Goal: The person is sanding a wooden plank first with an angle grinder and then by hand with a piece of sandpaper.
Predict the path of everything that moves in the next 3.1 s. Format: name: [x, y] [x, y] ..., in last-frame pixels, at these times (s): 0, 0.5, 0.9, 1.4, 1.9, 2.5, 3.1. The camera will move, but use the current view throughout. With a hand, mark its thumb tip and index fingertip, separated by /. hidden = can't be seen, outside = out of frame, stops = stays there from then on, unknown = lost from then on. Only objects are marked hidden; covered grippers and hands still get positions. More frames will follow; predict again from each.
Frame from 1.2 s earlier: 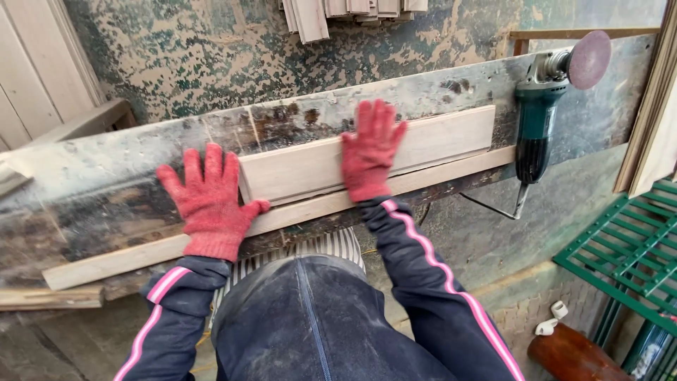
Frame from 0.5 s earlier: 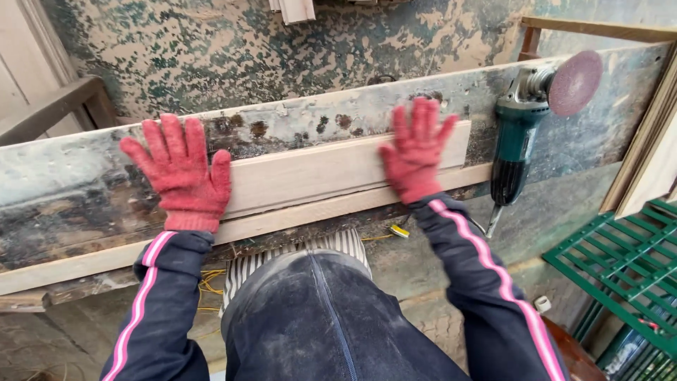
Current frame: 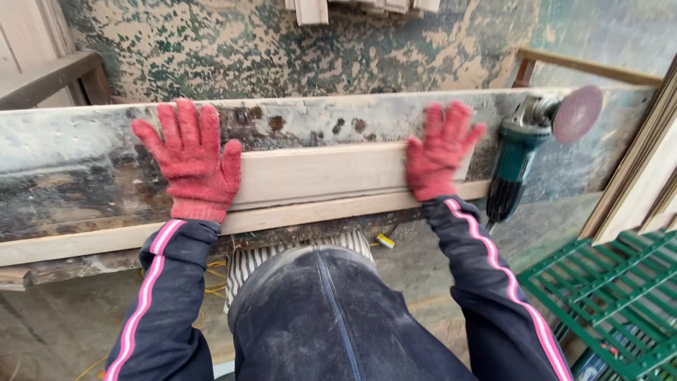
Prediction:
stack of wide pale wooden planks: [344, 175] [344, 175] [344, 175] [340, 163] [333, 185] [352, 275] [377, 253]
small piece of sandpaper: hidden hidden [306, 163] [391, 178] [457, 189] [440, 211] outside
left hand: [240, 138]/[212, 98] [244, 141]/[216, 102] [230, 148]/[193, 112] [186, 174]/[145, 163] [180, 261]/[192, 233] outside/[226, 312] [176, 337]/[267, 278]
right hand: [390, 142]/[408, 104] [372, 163]/[379, 125] [298, 146]/[319, 111] [376, 196]/[393, 177] [444, 195]/[453, 182] [420, 221]/[425, 207] outside

